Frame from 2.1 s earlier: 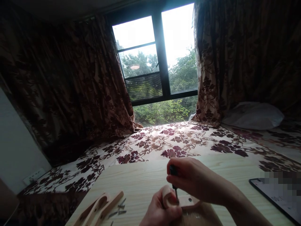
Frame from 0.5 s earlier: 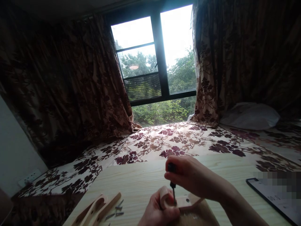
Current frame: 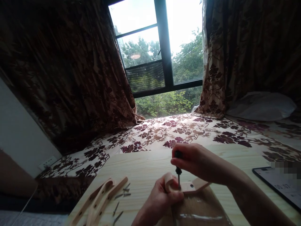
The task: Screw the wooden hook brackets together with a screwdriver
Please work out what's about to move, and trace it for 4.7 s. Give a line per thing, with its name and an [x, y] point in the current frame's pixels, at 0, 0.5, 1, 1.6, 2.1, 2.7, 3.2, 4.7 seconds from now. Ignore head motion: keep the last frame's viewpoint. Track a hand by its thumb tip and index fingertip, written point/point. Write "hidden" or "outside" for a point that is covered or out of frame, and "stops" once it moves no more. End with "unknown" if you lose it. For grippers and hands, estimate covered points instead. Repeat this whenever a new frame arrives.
black-handled screwdriver: [178, 168] [184, 161] [196, 170] [192, 173] [191, 171] [190, 170] [193, 166] [180, 173]
right hand: [174, 160]/[178, 163] [182, 162]/[188, 163] [196, 170]/[198, 169] [193, 173]/[196, 173] [192, 173]/[191, 172] [185, 164]/[190, 166] [186, 159]/[194, 162] [180, 174]/[180, 173]

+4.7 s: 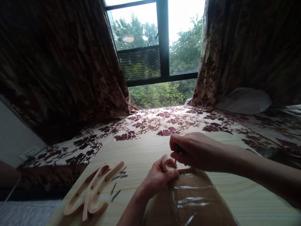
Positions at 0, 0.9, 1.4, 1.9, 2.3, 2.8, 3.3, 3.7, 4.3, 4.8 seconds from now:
left hand: [181, 172]/[174, 168] [179, 173]/[172, 167] [178, 166]/[174, 166] [177, 167]/[173, 167] [177, 170]/[173, 168] stops
right hand: [176, 154]/[177, 154] [175, 144]/[174, 143] [177, 149]/[177, 149] [177, 150]/[177, 150] [176, 150]/[175, 148] [171, 149]/[175, 151] [171, 149]/[175, 151] [171, 148]/[174, 147] [171, 152]/[175, 151] [171, 146]/[176, 150]

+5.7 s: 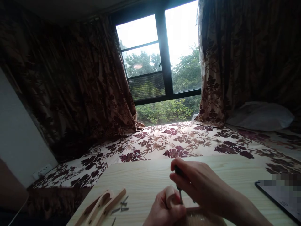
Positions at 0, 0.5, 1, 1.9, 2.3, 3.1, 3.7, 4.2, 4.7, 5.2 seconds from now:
right hand: [173, 175]/[178, 179] [174, 174]/[178, 175] [175, 174]/[178, 174] [174, 174]/[180, 177] [174, 178]/[178, 181] [173, 171]/[181, 176] [174, 175]/[179, 177] [174, 174]/[179, 176] [173, 173]/[180, 176] [176, 170]/[182, 174]

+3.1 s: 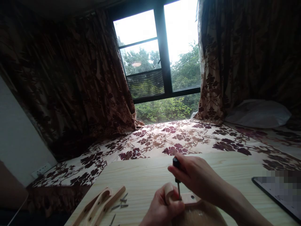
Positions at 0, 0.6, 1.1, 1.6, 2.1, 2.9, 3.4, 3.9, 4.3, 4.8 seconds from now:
right hand: [172, 168]/[180, 173] [172, 172]/[178, 174] [173, 172]/[178, 173] [172, 171]/[179, 173] [175, 168]/[181, 171] [173, 174]/[178, 176] [175, 174]/[178, 176] [176, 173]/[179, 174] [176, 169]/[181, 169] [175, 169]/[181, 170]

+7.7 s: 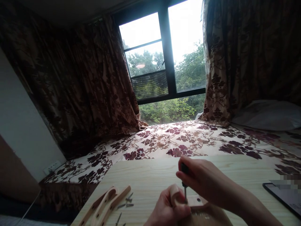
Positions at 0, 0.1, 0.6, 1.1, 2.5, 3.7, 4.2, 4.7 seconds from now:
right hand: [180, 173]/[186, 178] [180, 170]/[187, 175] [181, 175]/[187, 178] [181, 176]/[187, 179] [180, 169]/[186, 172] [184, 175]/[187, 178] [189, 185]/[191, 188] [189, 179]/[189, 179]

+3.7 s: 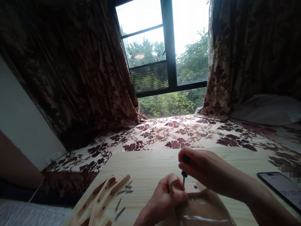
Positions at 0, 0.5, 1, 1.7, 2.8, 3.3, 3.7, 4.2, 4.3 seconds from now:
black-handled screwdriver: [185, 171] [185, 174] [183, 170] [182, 173] [178, 173] [182, 172] [181, 170] stops
right hand: [182, 165]/[185, 167] [186, 174]/[188, 177] [187, 168]/[187, 169] [186, 170]/[182, 169] [173, 170]/[177, 172] [178, 164]/[181, 169] [175, 161]/[182, 166] [173, 162]/[179, 166] [175, 163]/[178, 166]

